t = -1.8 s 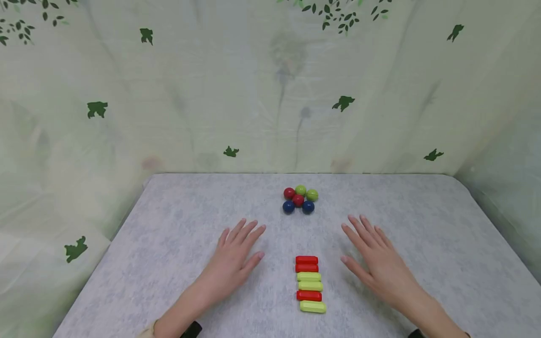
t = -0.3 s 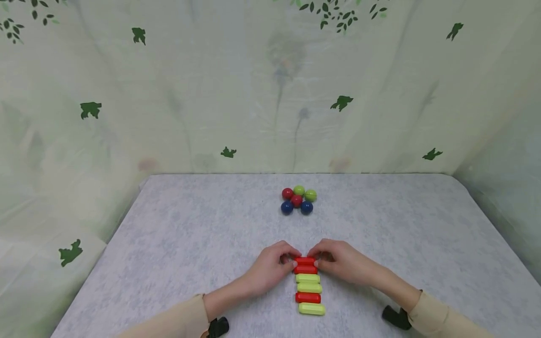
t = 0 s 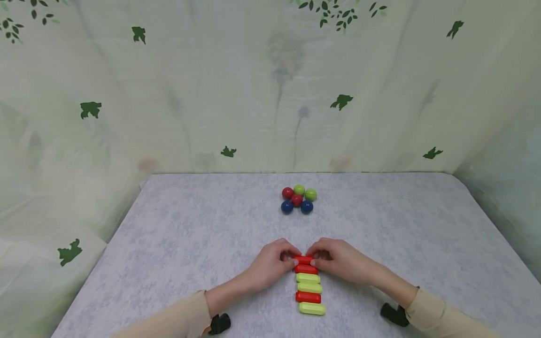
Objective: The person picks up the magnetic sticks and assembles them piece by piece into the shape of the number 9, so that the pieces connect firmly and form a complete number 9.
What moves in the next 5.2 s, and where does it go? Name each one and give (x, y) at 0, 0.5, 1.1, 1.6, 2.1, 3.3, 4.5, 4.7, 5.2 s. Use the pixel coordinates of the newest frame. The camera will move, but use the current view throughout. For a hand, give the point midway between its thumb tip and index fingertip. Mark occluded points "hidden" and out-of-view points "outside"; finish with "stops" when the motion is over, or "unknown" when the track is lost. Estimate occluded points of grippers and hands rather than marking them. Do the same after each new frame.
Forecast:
red magnetic stick: (304, 260) (304, 260) (300, 243) (294, 228) stops
dark blue magnetic ball: (307, 207) (307, 207) (307, 207) (307, 207) (307, 207) (309, 211) (308, 225) stops
left hand: (291, 258) (291, 258) (287, 241) (282, 226) (280, 227) (280, 227) (280, 226) (277, 217) (282, 205)
right hand: (301, 261) (303, 260) (298, 245) (291, 230) (290, 229) (297, 213) (297, 226) stops

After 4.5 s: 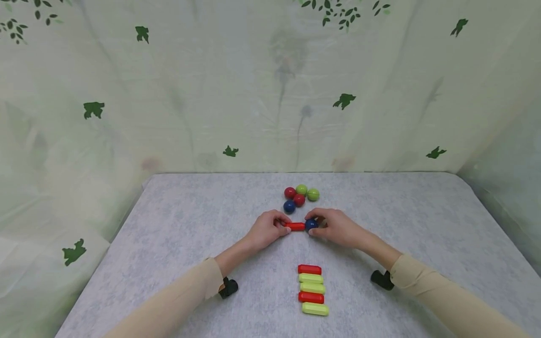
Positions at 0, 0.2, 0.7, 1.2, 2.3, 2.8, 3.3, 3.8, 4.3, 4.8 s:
dark blue magnetic ball: (289, 207) (289, 207) (289, 206) (287, 209) (280, 223) stops
red magnetic stick: (309, 269) (309, 269) (309, 269) (309, 269) (309, 269) (309, 269) (309, 269) (312, 269) (307, 267) (292, 254)
left hand: (282, 226) (280, 217) (284, 205) (281, 208) (274, 222) (277, 223) (297, 255) (303, 267) (298, 267) (282, 253)

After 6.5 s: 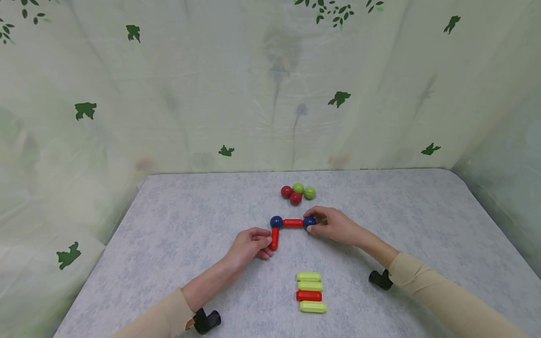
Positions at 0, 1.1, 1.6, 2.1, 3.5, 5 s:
red magnetic ball: (287, 192) (287, 192) (287, 192) (286, 192) (257, 212) (271, 255)
left hand: (263, 236) (257, 201) (270, 189) (280, 187) (253, 212) (264, 255)
right hand: (297, 224) (297, 223) (297, 223) (297, 223) (297, 224) (284, 230)

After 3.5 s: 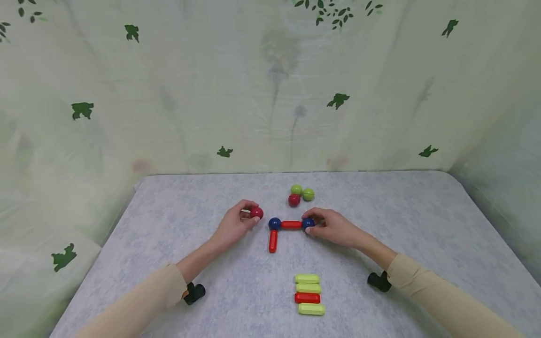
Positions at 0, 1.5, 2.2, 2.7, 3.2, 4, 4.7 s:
red magnetic ball: (256, 213) (270, 257) (270, 257) (270, 257) (271, 256) stops
left hand: (252, 213) (263, 257) (264, 257) (264, 256) (266, 255) stops
right hand: (296, 225) (283, 232) (265, 245) (266, 245) (265, 243) (273, 244) (294, 272)

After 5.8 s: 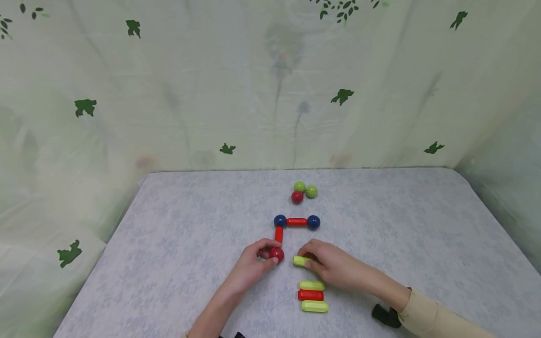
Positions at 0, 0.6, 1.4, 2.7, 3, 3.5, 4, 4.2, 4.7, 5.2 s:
yellow-green magnetic stick: (304, 262) (295, 256) stops
yellow-green magnetic stick: (312, 285) (312, 285) (312, 285) (316, 278) (324, 255) (317, 237) stops
right hand: (293, 262) (283, 257) (298, 280) (305, 276) (313, 254) (308, 237) (309, 235) (313, 228) (313, 200) (302, 192)

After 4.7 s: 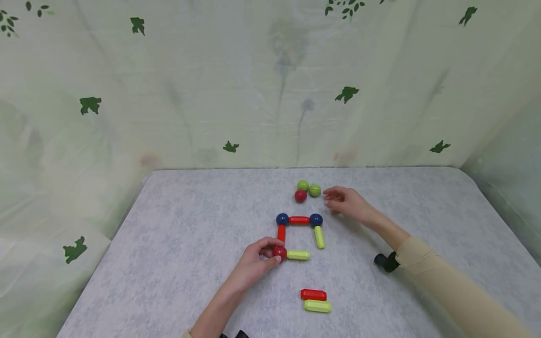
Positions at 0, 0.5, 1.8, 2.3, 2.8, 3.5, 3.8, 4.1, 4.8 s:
green magnetic ball: (314, 191) (314, 190) (337, 223) (334, 244) (325, 253) (319, 257) stops
right hand: (316, 199) (305, 190) (326, 222) (319, 242) (313, 252) (308, 258) (307, 259) (307, 258) (322, 251)

